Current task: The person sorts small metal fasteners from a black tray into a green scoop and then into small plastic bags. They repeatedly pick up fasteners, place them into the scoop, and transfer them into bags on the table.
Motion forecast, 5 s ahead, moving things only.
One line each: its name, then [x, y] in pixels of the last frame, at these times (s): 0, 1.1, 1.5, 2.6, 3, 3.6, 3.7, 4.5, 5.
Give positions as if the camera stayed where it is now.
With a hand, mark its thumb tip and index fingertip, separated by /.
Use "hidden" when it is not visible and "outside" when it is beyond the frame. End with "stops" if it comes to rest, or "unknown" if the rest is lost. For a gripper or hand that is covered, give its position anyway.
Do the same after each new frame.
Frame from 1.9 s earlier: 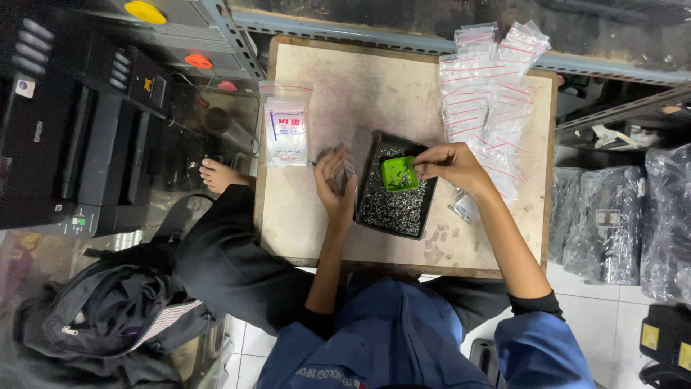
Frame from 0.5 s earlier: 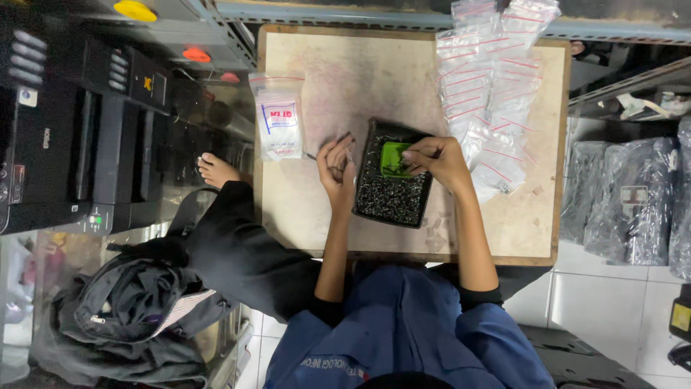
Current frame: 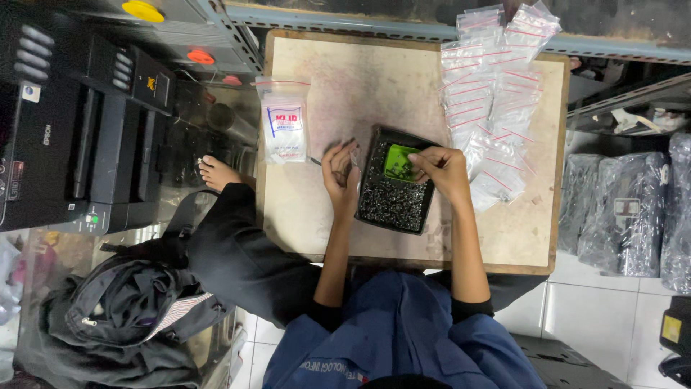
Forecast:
right hand: [410, 158]/[412, 159] [414, 147]/[413, 161] [413, 149]/[410, 164] [418, 168]/[411, 153] [414, 166]/[409, 157] [408, 166]/[406, 154] [407, 167]/[405, 154] [405, 165]/[395, 150] [406, 157]/[394, 150]

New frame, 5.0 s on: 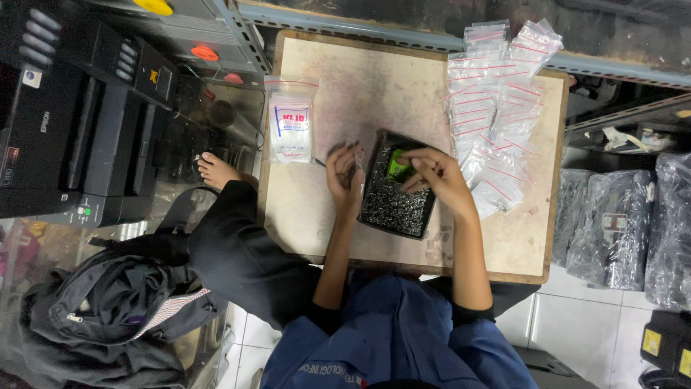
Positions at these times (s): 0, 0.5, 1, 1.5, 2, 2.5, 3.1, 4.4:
green square scoop: [399, 165] [407, 168] [429, 159] [400, 168] [399, 170] [409, 167] [414, 173] [417, 174]
small clear zip bag: [352, 166] [355, 169] [380, 179] [376, 187] [376, 188] [379, 184] [377, 184] [402, 198]
left hand: [363, 169]/[344, 149] [370, 173]/[343, 151] [398, 191]/[368, 156] [401, 197]/[376, 158] [402, 196]/[373, 158] [401, 196]/[371, 160] [391, 192]/[362, 163] [403, 190]/[404, 189]
right hand: [413, 162]/[402, 155] [411, 196]/[425, 152] [423, 179]/[454, 145] [407, 188]/[402, 159] [407, 187]/[391, 183] [416, 182]/[407, 174] [413, 188]/[422, 170] [406, 195]/[428, 175]

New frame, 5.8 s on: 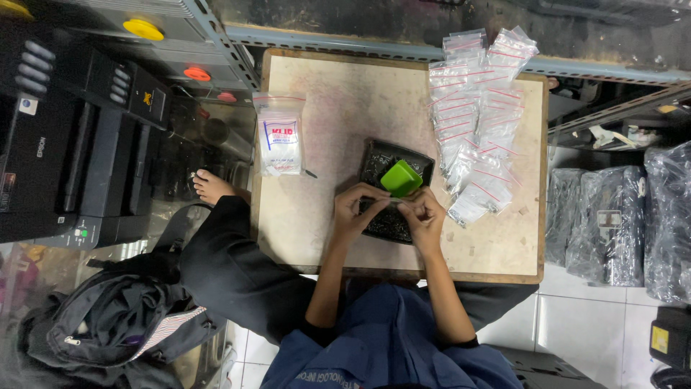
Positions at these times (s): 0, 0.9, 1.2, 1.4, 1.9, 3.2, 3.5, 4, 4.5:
green square scoop: [401, 178] [401, 178] [401, 178] [401, 178] [401, 178] [386, 178] [370, 173] [371, 177] [370, 182]
small clear zip bag: [389, 204] [388, 208] [390, 211] [390, 211] [395, 214] [481, 202] stops
left hand: [388, 199]/[387, 202] [390, 202]/[392, 203] [393, 206]/[396, 209] [394, 207]/[390, 212] [380, 196]/[400, 212] [387, 196]/[357, 167] [365, 189]/[342, 167] [363, 188]/[350, 165] [375, 194]/[355, 165]
right hand: [397, 203]/[406, 208] [396, 207]/[407, 210] [394, 210]/[406, 213] [394, 213]/[405, 214] [410, 218]/[414, 217] [382, 229]/[383, 219] [373, 220]/[383, 212] [374, 222]/[378, 217] [402, 162]/[411, 179]

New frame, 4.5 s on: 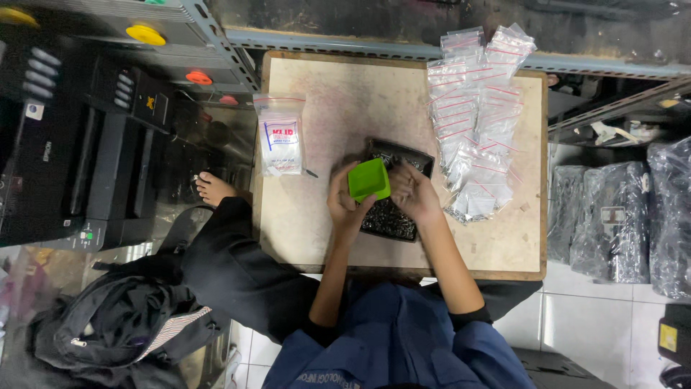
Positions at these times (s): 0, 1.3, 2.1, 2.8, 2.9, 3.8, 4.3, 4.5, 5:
green square scoop: [368, 179] [388, 187] stops
handful of small metal fasteners: [404, 186] [428, 178] [420, 178] [421, 179] [421, 179] [423, 179] [426, 179] stops
left hand: [374, 191]/[353, 163] [401, 202]/[377, 164] [402, 210]/[381, 168] stops
right hand: [401, 160]/[409, 176] [417, 177]/[410, 160] [401, 171]/[392, 172] [403, 172]/[393, 173] [403, 169]/[392, 172] [407, 171]/[398, 179] [411, 170]/[401, 181] stops

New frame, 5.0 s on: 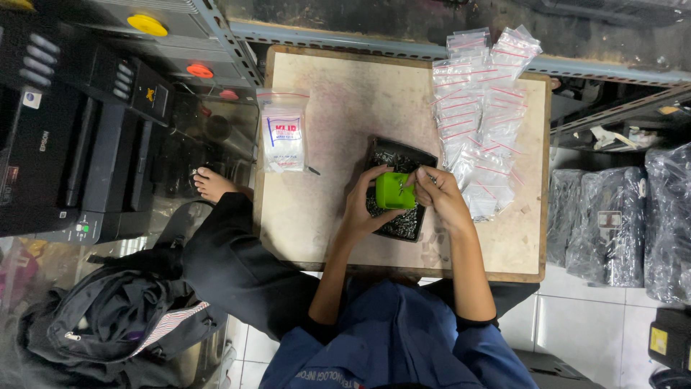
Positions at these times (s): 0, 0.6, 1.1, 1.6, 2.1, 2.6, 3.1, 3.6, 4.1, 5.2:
right hand: [420, 170]/[409, 182] [421, 169]/[404, 181] [419, 169]/[407, 184] [416, 165]/[410, 193] [416, 168]/[409, 175] [408, 180]/[406, 177] [411, 171]/[408, 179] [410, 193]/[403, 178] [427, 185]/[414, 171] [413, 190]/[412, 178]

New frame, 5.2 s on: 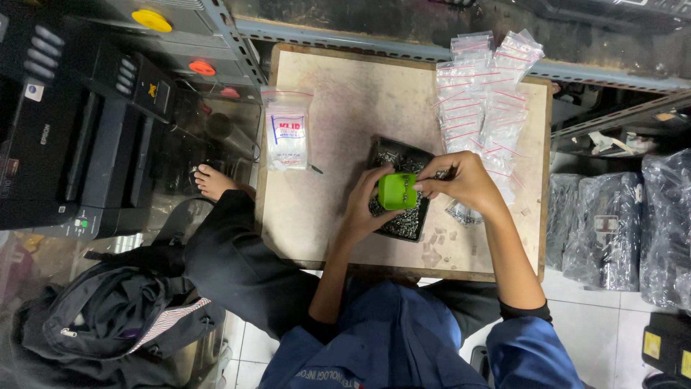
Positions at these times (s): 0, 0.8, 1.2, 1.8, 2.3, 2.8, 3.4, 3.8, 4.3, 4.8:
green square scoop: [397, 191] [398, 191] [388, 181] [390, 183] [390, 182] [390, 182] [389, 179] stops
handful of small metal fasteners: [441, 175] [443, 174] [434, 173] [433, 177] [428, 189] [438, 179] hidden hidden hidden hidden
left hand: [405, 209]/[392, 167] [405, 209]/[392, 168] [397, 199]/[375, 163] [399, 201]/[378, 164] [399, 199]/[377, 164] [398, 199]/[379, 163] [399, 196]/[376, 160] stops
right hand: [417, 189]/[416, 178] [418, 182]/[417, 179] [427, 178]/[412, 166] [425, 174]/[410, 168] [418, 200]/[412, 192] [428, 182]/[420, 180] [425, 175]/[415, 163] [397, 209]/[395, 207] [398, 199]/[396, 196] [421, 182]/[416, 178]

